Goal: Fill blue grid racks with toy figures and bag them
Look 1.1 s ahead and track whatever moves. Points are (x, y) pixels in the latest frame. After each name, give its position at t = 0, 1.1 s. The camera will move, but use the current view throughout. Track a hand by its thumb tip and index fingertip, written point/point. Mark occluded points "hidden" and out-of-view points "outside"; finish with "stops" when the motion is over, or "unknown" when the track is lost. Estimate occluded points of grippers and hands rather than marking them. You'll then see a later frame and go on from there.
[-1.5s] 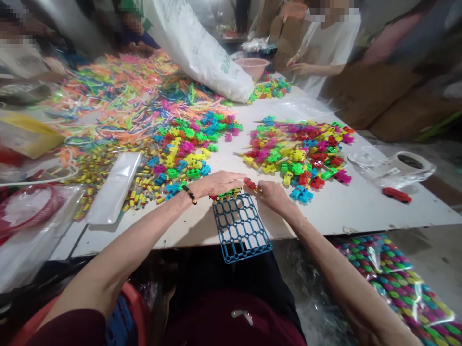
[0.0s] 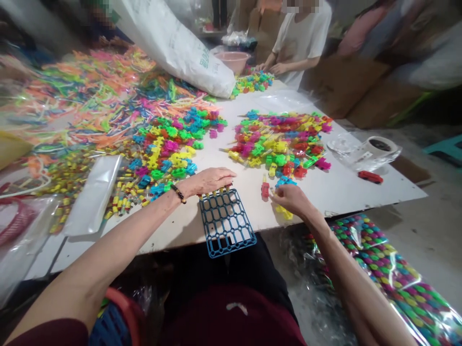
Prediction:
yellow toy figure: (284, 210) (241, 177)
right hand: (276, 196)/(280, 199) (233, 190)/(235, 187)

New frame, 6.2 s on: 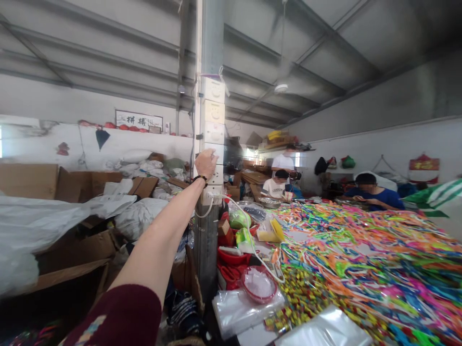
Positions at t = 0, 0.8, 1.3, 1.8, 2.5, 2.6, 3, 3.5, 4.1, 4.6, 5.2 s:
left hand: (221, 154)/(216, 150) (344, 256)/(351, 249) unknown

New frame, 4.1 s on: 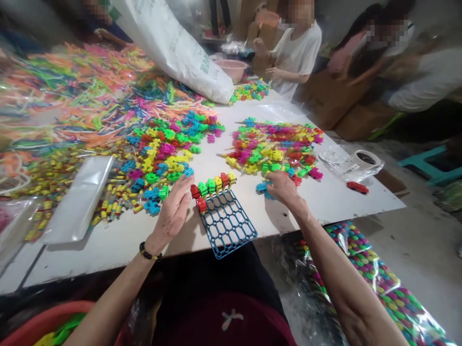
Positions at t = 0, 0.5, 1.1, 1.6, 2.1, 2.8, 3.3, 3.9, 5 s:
blue toy figure: (262, 188) (260, 191) (252, 181) (259, 186) (223, 205) (210, 204) (210, 204) hidden (207, 204)
left hand: (190, 193)/(196, 179) (207, 198)/(213, 184) unknown
right hand: (273, 184)/(268, 182) (271, 187)/(267, 189) (256, 190)/(252, 186) (255, 194)/(255, 198) (212, 210)/(214, 208) (207, 208)/(209, 208) (207, 207)/(209, 208) (212, 207)/(214, 213) (205, 207)/(210, 211)

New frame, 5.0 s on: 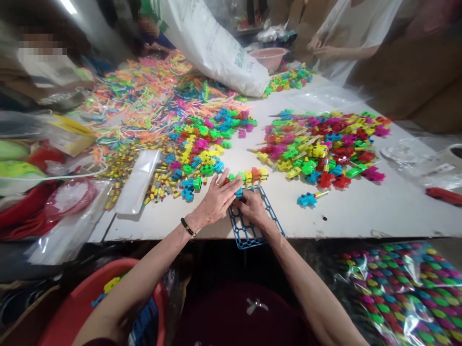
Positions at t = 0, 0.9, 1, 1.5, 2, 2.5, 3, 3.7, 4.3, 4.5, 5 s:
yellow toy figure: hidden (291, 175) (280, 179) (271, 181) (261, 194) (246, 191) (244, 193) (240, 195) (240, 195) hidden hidden
red toy figure: hidden hidden hidden hidden hidden (325, 182) (330, 180) (304, 185) (283, 179) (277, 190) (279, 196)
left hand: (233, 195)/(247, 180) (226, 186)/(236, 172) (224, 182)/(233, 166) (239, 193)/(247, 185) (243, 188)/(252, 181) (244, 188)/(253, 181) (245, 190)/(250, 184) (238, 174)/(244, 164) (247, 186)/(249, 169) (248, 188)/(249, 172) (245, 190)/(249, 174)
right hand: (234, 199)/(238, 204) (294, 175)/(290, 174) (283, 178)/(280, 178) (282, 186)/(281, 188) (249, 201)/(253, 200) (244, 202)/(242, 200) (340, 182)/(335, 179) (311, 182)/(308, 178) (289, 186)/(289, 190) (281, 197)/(284, 202) (283, 207)/(289, 213)

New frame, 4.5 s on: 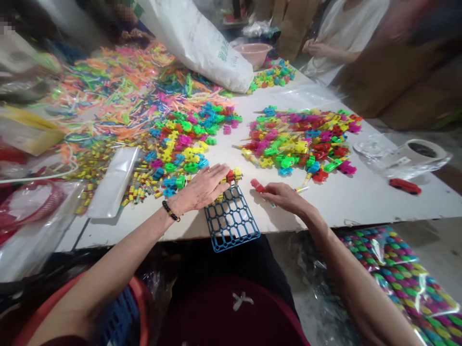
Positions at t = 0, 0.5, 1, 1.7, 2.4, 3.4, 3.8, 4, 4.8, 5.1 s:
red toy figure: (258, 185) (260, 192) (237, 193) hidden hidden hidden hidden hidden hidden hidden
blue toy figure: (286, 195) (286, 195) (286, 195) (286, 195) (267, 185) (235, 187) hidden hidden hidden hidden
green toy figure: hidden hidden hidden hidden hidden (287, 161) (287, 161) (278, 162) (256, 177) (245, 184)
left hand: (229, 185)/(231, 169) (227, 187)/(231, 171) (225, 188)/(237, 173) (228, 190)/(236, 182) (235, 187)/(240, 170) (235, 189)/(243, 179) (235, 188)/(242, 179) (235, 188)/(241, 179) (239, 185)/(244, 170) (239, 185)/(245, 172)
right hand: (264, 192)/(266, 197) (265, 202)/(271, 207) (231, 200)/(231, 198) (253, 194)/(247, 185) (271, 198)/(274, 200) (233, 197)/(232, 197) (284, 170)/(283, 159) (285, 164)/(281, 158) (252, 193)/(257, 197) (241, 195)/(243, 196)

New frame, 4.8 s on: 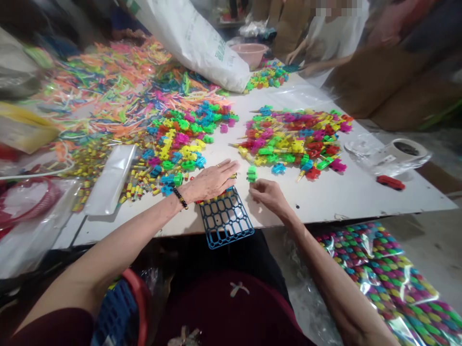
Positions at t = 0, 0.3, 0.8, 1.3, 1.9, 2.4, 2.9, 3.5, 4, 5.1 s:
green toy figure: (251, 174) (241, 181) (238, 182) (237, 182) (236, 177) stops
blue toy figure: (278, 169) (278, 169) (278, 169) (278, 169) (281, 185) (260, 186) (259, 191) (211, 206) (208, 204) hidden
red toy figure: (313, 174) (313, 174) (313, 174) (313, 174) (313, 174) (313, 174) (313, 174) (313, 174) (312, 177) (258, 190)
left hand: (235, 182)/(239, 167) (235, 182)/(241, 169) (237, 183)/(242, 174) (237, 181)/(242, 175) (260, 271)/(306, 277) unknown
right hand: (248, 190)/(252, 193) (237, 192)/(239, 192) (237, 195)/(236, 194) (244, 188)/(242, 184) (283, 186)/(281, 176) (269, 195)/(272, 198) (244, 205)/(250, 207) (207, 214)/(207, 213) (308, 178)/(304, 167) (246, 205)/(250, 203)

